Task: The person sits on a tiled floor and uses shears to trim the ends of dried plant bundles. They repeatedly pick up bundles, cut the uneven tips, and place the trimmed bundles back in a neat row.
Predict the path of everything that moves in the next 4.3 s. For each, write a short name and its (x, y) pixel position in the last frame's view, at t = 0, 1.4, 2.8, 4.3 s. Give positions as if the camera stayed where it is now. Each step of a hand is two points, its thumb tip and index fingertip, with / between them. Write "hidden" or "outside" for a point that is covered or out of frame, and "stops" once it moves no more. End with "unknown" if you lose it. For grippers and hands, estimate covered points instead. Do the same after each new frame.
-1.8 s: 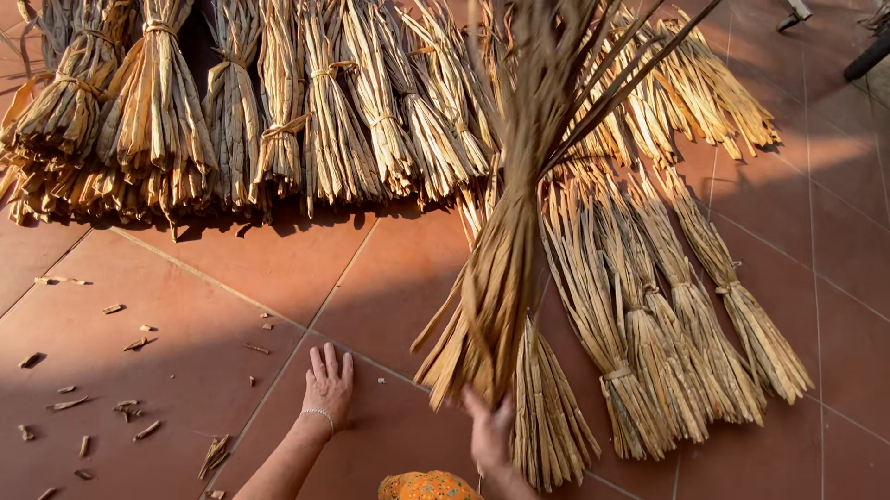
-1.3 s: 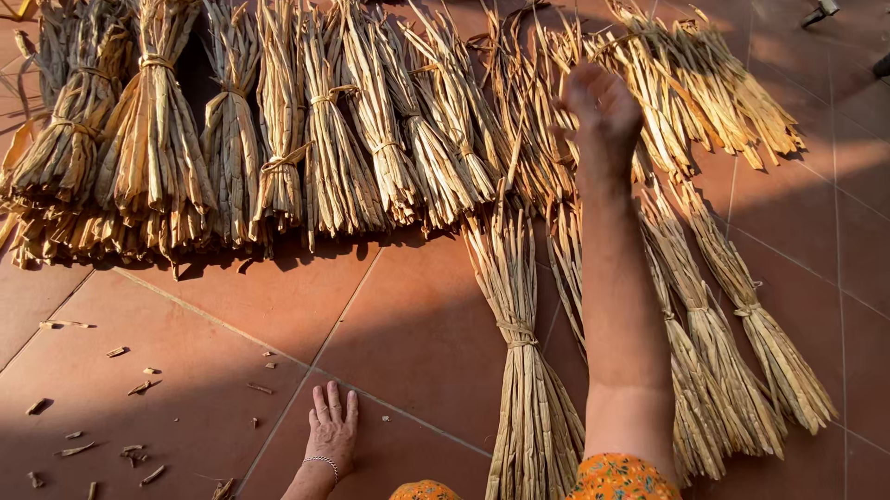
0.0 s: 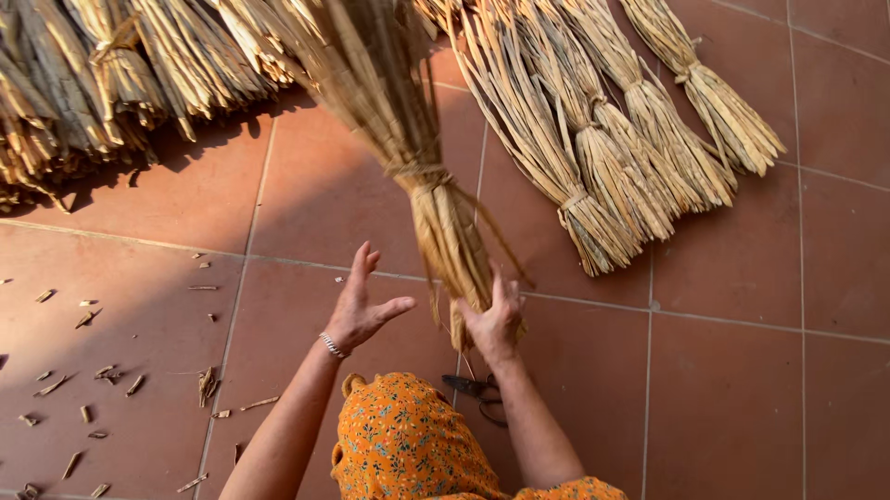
tied bundle of dried stalks: (414, 160) (460, 110) hidden hidden
left hand: (411, 301)/(369, 240) (360, 274)/(316, 216) (334, 316)/(292, 247) (259, 351)/(243, 311)
right hand: (449, 293)/(492, 253) (468, 290)/(453, 276) (408, 247)/(407, 247) (547, 259)/(587, 219)

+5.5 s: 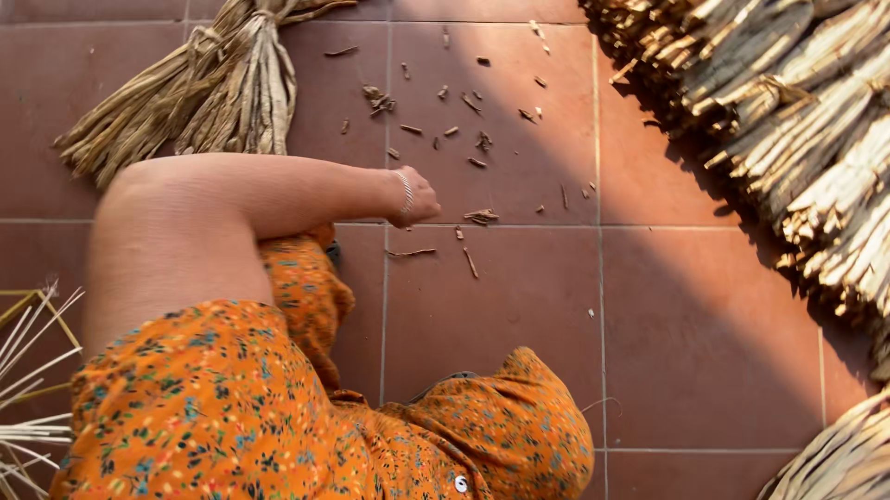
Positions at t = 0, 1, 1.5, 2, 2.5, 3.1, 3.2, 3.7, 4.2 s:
black metal shears: hidden hidden (516, 258) (535, 283) (541, 345) (517, 286) (515, 283) (514, 268) (522, 268)
ragged bundle of dried stalks: (250, 76) (250, 47) (255, 138) (271, 146) (271, 146) (271, 146) (271, 146) (263, 117) (260, 120)
ragged bundle of dried stalks: (174, 76) (174, 76) (174, 76) (174, 76) (198, 68) (190, 71) (192, 72) (191, 78) (193, 82)
left hand: (408, 218)/(420, 214) (314, 93)/(240, 26) (260, 177)/(262, 138) (251, 110)/(200, 58) (264, 71)/(246, 59) (296, 101)/(247, 44) (310, 107)/(258, 46) (291, 125)/(238, 39) (288, 113)/(238, 49)

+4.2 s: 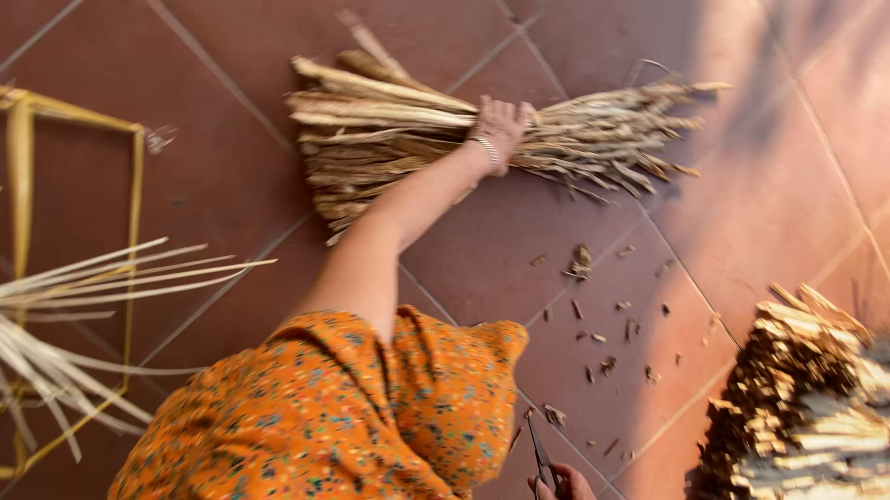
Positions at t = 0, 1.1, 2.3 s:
black metal shears: (544, 467) (532, 480) (531, 484)
ragged bundle of dried stalks: (480, 156) (550, 166) (539, 131)
ragged bundle of dried stalks: (489, 122) (625, 204) (628, 159)
left hand: (504, 172)/(530, 86) (578, 182)/(600, 97) (597, 130)/(584, 65)
right hand: (526, 460)/(548, 453) (523, 486)/(546, 474) (521, 494)/(544, 479)

